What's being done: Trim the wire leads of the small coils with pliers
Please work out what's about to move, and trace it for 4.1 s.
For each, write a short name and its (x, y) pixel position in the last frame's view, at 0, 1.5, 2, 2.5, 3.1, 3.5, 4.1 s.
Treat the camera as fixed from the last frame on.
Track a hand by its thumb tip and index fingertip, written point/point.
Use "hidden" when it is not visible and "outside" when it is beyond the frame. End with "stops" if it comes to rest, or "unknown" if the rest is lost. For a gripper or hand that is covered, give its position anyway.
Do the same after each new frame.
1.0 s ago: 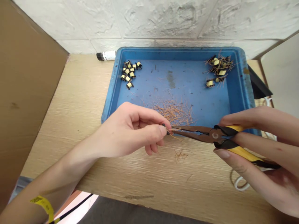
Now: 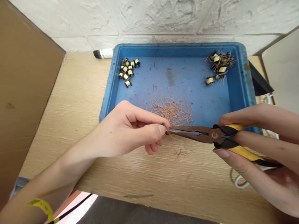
yellow-handled needle-nose pliers: (214, 135) (210, 132) (219, 126) (222, 126) (219, 121) (216, 123) (215, 127)
small black and yellow coil: (165, 129) (163, 123) (144, 97) (153, 108) (161, 114) (164, 116) (165, 115)
left hand: (166, 134)/(172, 135) (165, 129)/(170, 127) (139, 92)/(139, 93) (160, 113)/(161, 111) (164, 120)/(170, 116) (168, 128)/(178, 116) (169, 128)/(176, 116)
right hand: (214, 146)/(224, 150) (224, 148)/(223, 151) (231, 135)/(239, 152) (229, 136)/(235, 151) (223, 133)/(229, 143) (223, 136)/(226, 143) (221, 137)/(229, 148)

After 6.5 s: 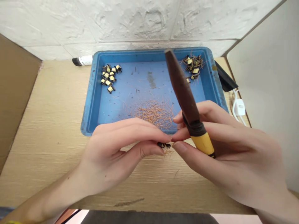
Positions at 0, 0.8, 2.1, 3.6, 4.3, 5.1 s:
yellow-handled needle-nose pliers: (193, 119) (182, 124) (190, 111) (199, 114) (187, 125) (184, 125)
small black and yellow coil: (164, 146) (165, 149) (141, 114) (143, 124) (138, 119) (139, 118)
left hand: (164, 143)/(173, 148) (181, 161)/(164, 171) (150, 117)/(158, 124) (149, 127)/(154, 127) (142, 119)/(144, 118) (144, 121)/(150, 119)
right hand: (173, 136)/(175, 145) (177, 140)/(179, 155) (179, 126)/(189, 147) (186, 126)/(200, 146) (187, 131)/(195, 139) (187, 131)/(195, 140)

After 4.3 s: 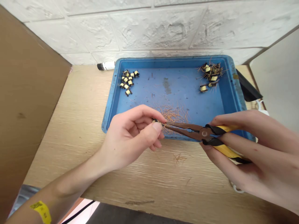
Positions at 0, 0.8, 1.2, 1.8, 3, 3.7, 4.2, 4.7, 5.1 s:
yellow-handled needle-nose pliers: (205, 133) (202, 134) (201, 134) (202, 134) (203, 132) (200, 131) (200, 130) (199, 130) (197, 130)
small black and yellow coil: (158, 123) (159, 122) (158, 121) (158, 122) (156, 118) (157, 119) (157, 118) (156, 118) (154, 117)
left hand: (161, 124)/(164, 124) (163, 126)/(170, 125) (162, 126)/(168, 125) (164, 126)/(171, 123) (161, 119)/(165, 119) (164, 120)/(165, 118) (163, 121)/(163, 119) (162, 122)/(161, 120) (159, 115)/(158, 117)
right hand: (204, 140)/(214, 149) (204, 140)/(214, 150) (203, 141)/(214, 152) (207, 141)/(220, 151) (208, 137)/(218, 146) (201, 140)/(212, 149) (202, 137)/(212, 146) (200, 138)/(208, 150) (198, 144)/(205, 153)

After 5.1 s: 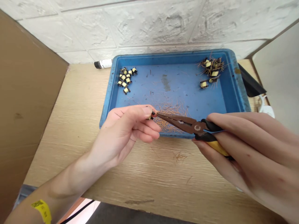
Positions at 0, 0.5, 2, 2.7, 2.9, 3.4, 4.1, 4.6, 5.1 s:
yellow-handled needle-nose pliers: (197, 128) (201, 126) (201, 126) (213, 125) (210, 126) (208, 133) (207, 132) (206, 132) (210, 124)
small black and yellow coil: (151, 114) (160, 114) (154, 108) (145, 102) (148, 107) (152, 111) (152, 114) (152, 115) (138, 100)
left hand: (157, 113)/(156, 114) (169, 114)/(163, 114) (142, 90)/(137, 95) (159, 91)/(157, 102) (162, 98)/(164, 106) (156, 103)/(168, 107) (164, 110)/(164, 115) (161, 120)/(164, 114) (141, 86)/(149, 104)
right hand: (199, 142)/(206, 150) (201, 139)/(211, 146) (212, 134)/(219, 146) (211, 131)/(223, 144) (209, 133)/(223, 142) (204, 139)/(214, 144) (206, 135)/(218, 143) (203, 140)/(214, 143) (206, 136)/(221, 141)

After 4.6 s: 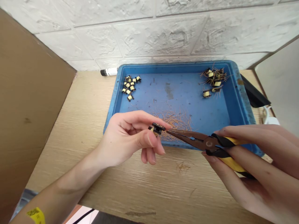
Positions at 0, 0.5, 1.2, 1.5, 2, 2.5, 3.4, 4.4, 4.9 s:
yellow-handled needle-nose pliers: (209, 144) (214, 136) (218, 120) (218, 118) (214, 117) (217, 116) (230, 112) (278, 98) (288, 94)
small black and yellow coil: (156, 129) (143, 113) hidden hidden hidden hidden hidden hidden hidden
left hand: (166, 136)/(168, 128) (147, 102)/(153, 116) (134, 82)/(137, 84) (137, 76)/(133, 88) (138, 93)/(136, 101) (160, 92)/(138, 119) (172, 96)/(155, 117) (183, 102)/(193, 101) (200, 94)/(204, 91)
right hand: (206, 152)/(218, 156) (209, 148)/(225, 154) (218, 130)/(235, 149) (217, 129)/(231, 146) (213, 128)/(226, 143) (216, 127)/(227, 143) (226, 123)/(240, 143) (262, 110)/(266, 131) (274, 107)/(274, 128)

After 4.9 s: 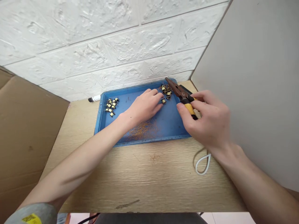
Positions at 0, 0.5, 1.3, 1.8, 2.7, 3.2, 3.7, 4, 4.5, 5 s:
yellow-handled needle-nose pliers: (183, 96) (183, 97) (152, 104) (133, 110) (135, 113) (134, 115) (136, 113) stops
small black and yellow coil: (164, 101) (158, 108) (141, 129) (130, 127) (132, 130) (135, 130) (134, 130) (134, 130) (133, 129) (131, 128)
right hand: (180, 104)/(186, 115) (180, 105)/(186, 117) (150, 110)/(153, 125) (129, 119)/(143, 129) (133, 123)/(141, 133) (129, 125)/(137, 132) (134, 122)/(138, 131) (136, 123)/(138, 130) stops

